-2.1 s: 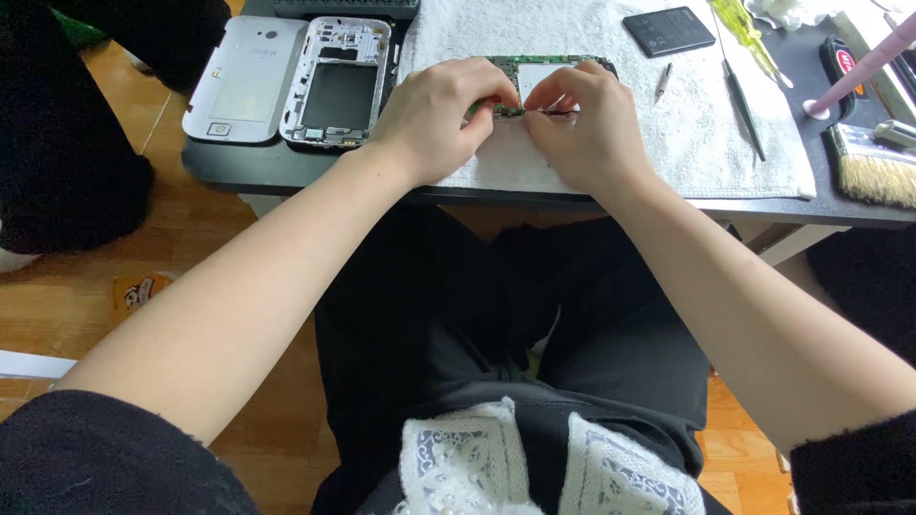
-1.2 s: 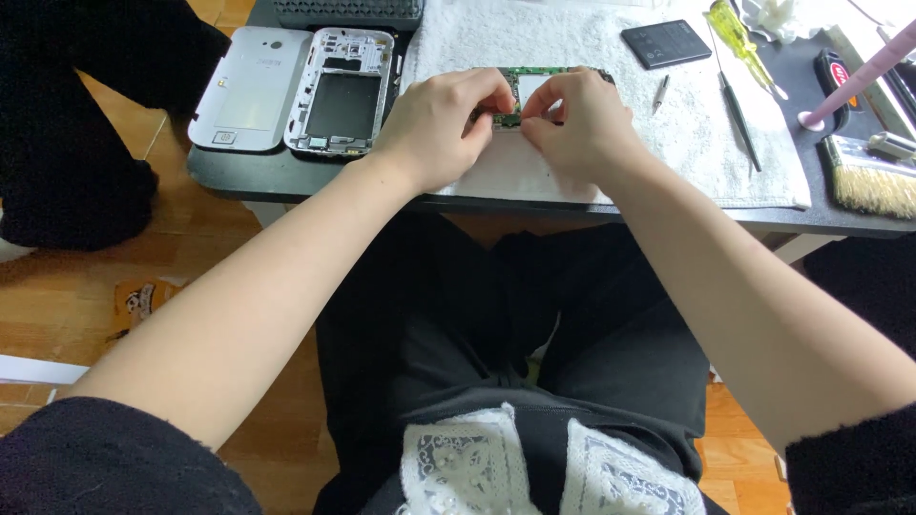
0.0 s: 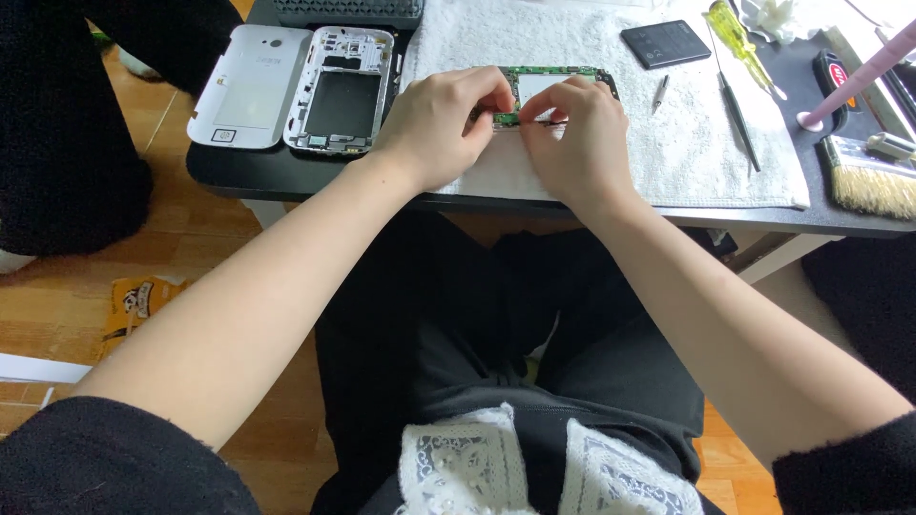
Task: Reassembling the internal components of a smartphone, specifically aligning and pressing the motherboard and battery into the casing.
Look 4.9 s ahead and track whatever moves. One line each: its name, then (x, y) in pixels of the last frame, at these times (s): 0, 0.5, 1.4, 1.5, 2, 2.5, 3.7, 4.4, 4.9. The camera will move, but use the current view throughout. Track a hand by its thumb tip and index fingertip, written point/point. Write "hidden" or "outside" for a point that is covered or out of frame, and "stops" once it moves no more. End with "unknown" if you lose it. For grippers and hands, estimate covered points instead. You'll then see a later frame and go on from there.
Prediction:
thin black antenna cable: (548, 123) (535, 127) (521, 117) (520, 117) (518, 116) (519, 117) (544, 120) (543, 120) (534, 119)
left hand: (482, 112)/(501, 112) (482, 112)/(501, 112) (504, 114)/(512, 109) (503, 115)/(513, 109) (503, 115)/(512, 110) (504, 113)/(512, 108) (512, 109)/(524, 112) (504, 112)/(516, 114) (504, 111)/(506, 101)
right hand: (531, 122)/(518, 123) (529, 153)/(506, 145) (533, 122)/(527, 126) (535, 122)/(526, 123) (532, 115)/(527, 122) (534, 110)/(530, 121) (536, 126)/(523, 119) (526, 125)/(529, 121) (528, 121)/(524, 119)

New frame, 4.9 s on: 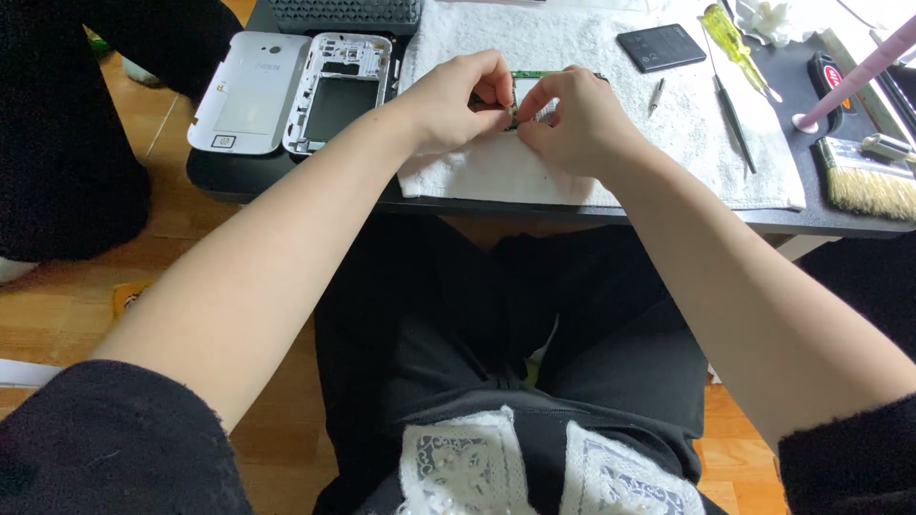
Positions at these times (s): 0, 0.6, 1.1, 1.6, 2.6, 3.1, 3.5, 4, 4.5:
left hand: (503, 116)/(505, 106) (505, 117)/(502, 104) (507, 115)/(505, 105) (507, 118)/(505, 108) (513, 125)/(515, 125) (519, 126)/(519, 118) (516, 119)/(516, 120) (510, 119)/(513, 126) (494, 120)/(505, 117)
right hand: (527, 126)/(523, 124) (524, 126)/(522, 133) (526, 125)/(517, 128) (515, 148)/(510, 157) (526, 150)/(516, 144) (538, 148)/(520, 148) stops

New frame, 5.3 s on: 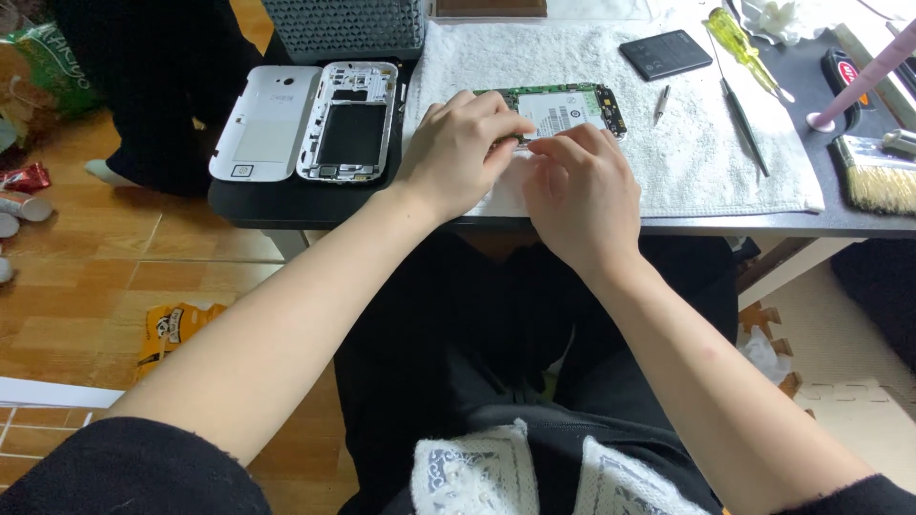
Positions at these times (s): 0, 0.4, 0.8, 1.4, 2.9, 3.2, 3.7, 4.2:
thin black antenna cable: (530, 142) (537, 141) (549, 142) (549, 143) (523, 141) stops
left hand: (511, 137)/(532, 134) (525, 134)/(521, 145) (500, 117)/(509, 139) (518, 117)/(517, 142) (499, 137)/(510, 101) (494, 142)/(490, 79) (506, 147)/(469, 50) (513, 143)/(461, 45)
right hand: (543, 164)/(530, 152) (548, 164)/(535, 152) (551, 168)/(536, 165) (549, 167)/(537, 171) (535, 137)/(527, 140) stops

